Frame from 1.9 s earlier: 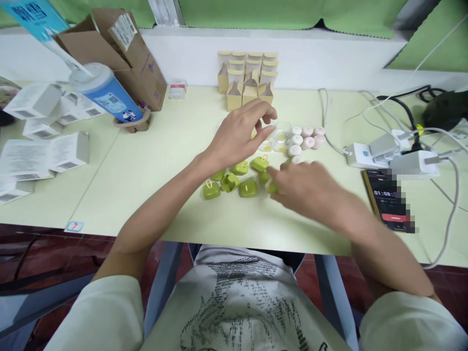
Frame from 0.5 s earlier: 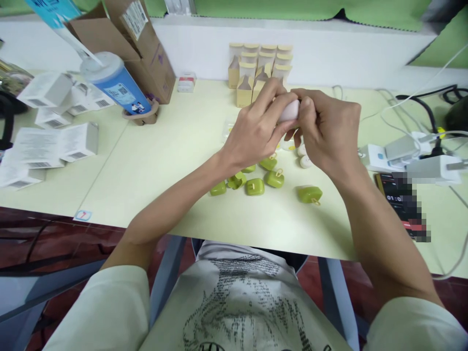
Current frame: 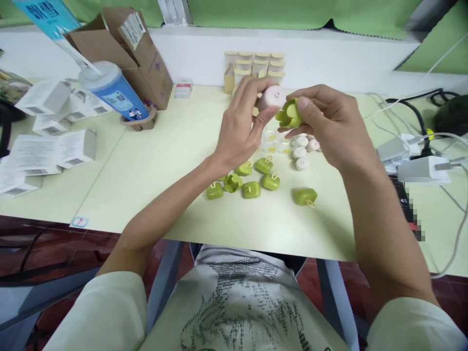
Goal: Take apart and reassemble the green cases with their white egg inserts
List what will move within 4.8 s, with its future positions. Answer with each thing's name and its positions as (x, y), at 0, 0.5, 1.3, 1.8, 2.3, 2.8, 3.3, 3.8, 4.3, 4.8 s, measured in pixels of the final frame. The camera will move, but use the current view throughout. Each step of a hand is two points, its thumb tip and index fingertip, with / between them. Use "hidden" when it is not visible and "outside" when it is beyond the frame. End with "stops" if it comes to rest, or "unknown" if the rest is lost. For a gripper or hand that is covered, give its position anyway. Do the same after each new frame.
green plastic case: (290, 115) (277, 153) (262, 200) stops
pinkish white egg insert: (273, 98) (267, 99) (329, 142) (320, 149) (314, 155) stops
left hand: (276, 110)/(277, 90) (275, 107)/(266, 90) (281, 126)/(288, 105) (277, 127)/(292, 109) (278, 128)/(295, 105) (281, 128)/(291, 116) (282, 131)/(291, 118) stops
right hand: (288, 108)/(280, 108) (259, 207)/(254, 202) (327, 143)/(328, 137) (314, 159)/(315, 152) (318, 152)/(314, 143) (315, 156)/(313, 145) (315, 156)/(311, 144) (322, 151)/(315, 146) (322, 150)/(318, 151) (317, 145)/(316, 145)

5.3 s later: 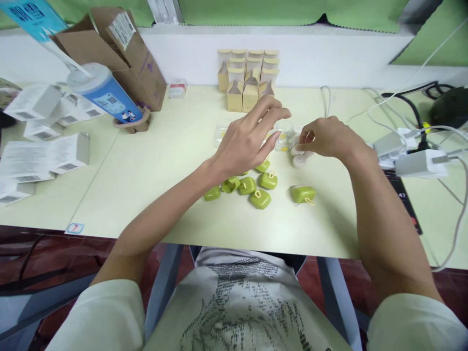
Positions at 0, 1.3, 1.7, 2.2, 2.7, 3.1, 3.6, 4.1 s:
green plastic case: (302, 194) (302, 194) (302, 194) (302, 194) (302, 194) (302, 194) (286, 167) (267, 167)
left hand: (276, 131)/(292, 112) (277, 136)/(290, 121) (279, 138)/(290, 124) (278, 138)/(289, 122) (281, 139)/(287, 124) (278, 137)/(287, 123) (258, 157)/(269, 143) (273, 179)/(265, 162)
right hand: (298, 149)/(301, 148) (298, 153)/(299, 147) (312, 150)/(315, 145) (313, 155)/(316, 151) (314, 153)/(317, 150) (301, 163)/(316, 161) (284, 178)/(280, 166) (262, 164)/(256, 154)

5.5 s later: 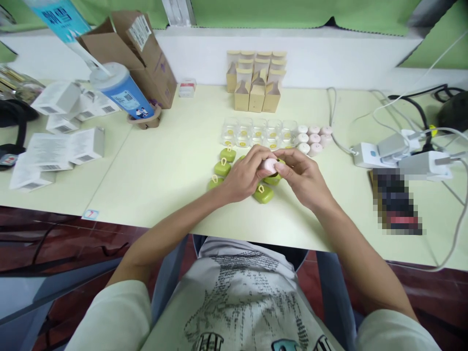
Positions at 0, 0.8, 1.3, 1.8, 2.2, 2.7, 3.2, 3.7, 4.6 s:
green plastic case: (274, 175) (286, 182) (290, 186) stops
pinkish white egg insert: (270, 167) (264, 169) (333, 151) (335, 150) (331, 145) (331, 146) (331, 146) (331, 150) (329, 151)
left hand: (270, 174)/(274, 161) (271, 174)/(270, 159) (251, 156)/(259, 147) (251, 156)/(259, 149) (250, 156)/(259, 149) (251, 157)/(260, 151) (251, 157)/(261, 152) stops
right hand: (274, 164)/(271, 156) (265, 173)/(266, 159) (329, 158)/(325, 136) (328, 155)/(328, 142) (324, 146)/(328, 140) (323, 145)/(325, 141) (323, 148)/(330, 137) (326, 155)/(333, 147) (322, 156)/(324, 146)

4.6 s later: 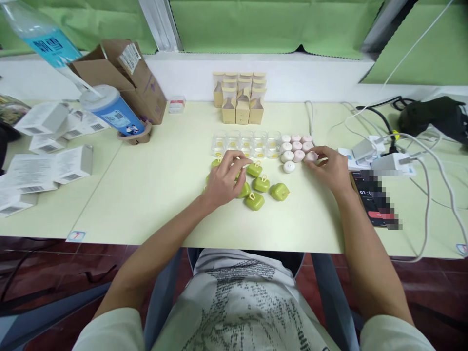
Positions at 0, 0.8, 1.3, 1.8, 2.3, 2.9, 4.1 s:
green plastic case: (279, 192) (279, 192) (287, 164) (261, 181) (261, 184) (272, 176) (275, 192)
small yellow loop clip: hidden hidden hidden hidden hidden (256, 181) (317, 162)
left hand: (243, 169)/(251, 164) (219, 147)/(222, 147) (242, 167)/(244, 158) (257, 179)/(258, 184) (259, 184)/(256, 186) (251, 180)/(251, 181) (234, 166)/(232, 169)
right hand: (307, 162)/(308, 153) (299, 160)/(300, 161) (281, 174)/(277, 156) (258, 195)/(257, 173) (258, 195)/(256, 178) (268, 183)/(267, 168) (306, 163)/(302, 160)

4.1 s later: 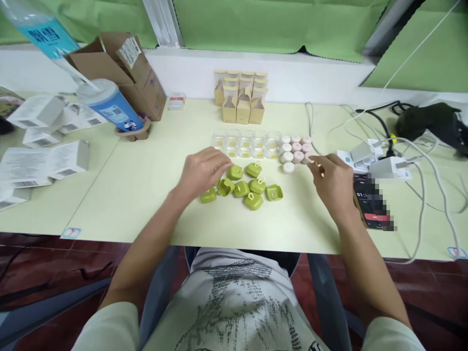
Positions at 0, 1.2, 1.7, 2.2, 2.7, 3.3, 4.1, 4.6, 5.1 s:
green plastic case: (218, 165) (218, 165) (216, 167) (220, 153) (263, 189) (228, 168) (221, 163) stops
green plastic case: (213, 179) (213, 179) (213, 179) (213, 179) (213, 179) (213, 179) (212, 182) (242, 180) (256, 193)
small yellow loop clip: (316, 165) hidden hidden (299, 186) stops
small yellow loop clip: hidden hidden hidden hidden hidden (294, 178) (301, 183) (308, 187) (308, 187)
left hand: (233, 167)/(231, 169) (217, 162)/(220, 163) (219, 164)/(217, 161) (216, 150)/(223, 141) (264, 197)/(263, 177) (232, 177)/(230, 156) (216, 183)/(221, 174) (241, 180)/(238, 168) (269, 210)/(260, 183)
right hand: (305, 166)/(300, 163) (285, 171)/(288, 165) (283, 168)/(289, 159) (299, 165)/(294, 171) (261, 191)/(258, 189) (293, 181)/(292, 178) (287, 176)/(278, 176) (257, 191)/(252, 188) (260, 194)/(257, 196)

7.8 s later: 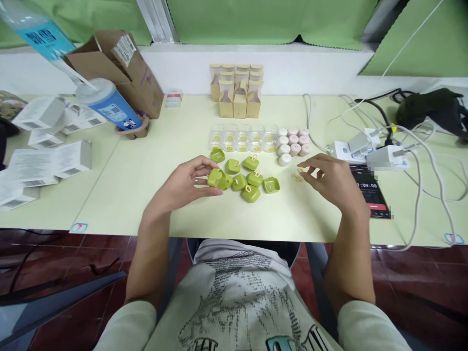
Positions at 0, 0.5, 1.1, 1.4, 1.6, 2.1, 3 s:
green plastic case: (216, 178) (253, 191) (241, 190) (204, 183) (201, 183) (200, 184) (195, 185)
green plastic case: (226, 182) (226, 182) (226, 182) (226, 182) (226, 182) (223, 180) (250, 189)
small yellow loop clip: (302, 171) (306, 182) stops
small yellow loop clip: hidden hidden (256, 189) (308, 163) hidden hidden hidden
left hand: (226, 192)/(217, 172) (265, 212)/(250, 183) (247, 202)/(244, 179) (208, 192)/(207, 178) (202, 191)/(202, 179) (222, 187)/(225, 172) (253, 202)/(257, 173)
right hand: (303, 171)/(297, 171) (252, 193)/(249, 194) (258, 193)/(257, 191) (307, 165)/(304, 169) (293, 168)/(290, 172) (271, 174)/(263, 174) (251, 192)/(252, 191)

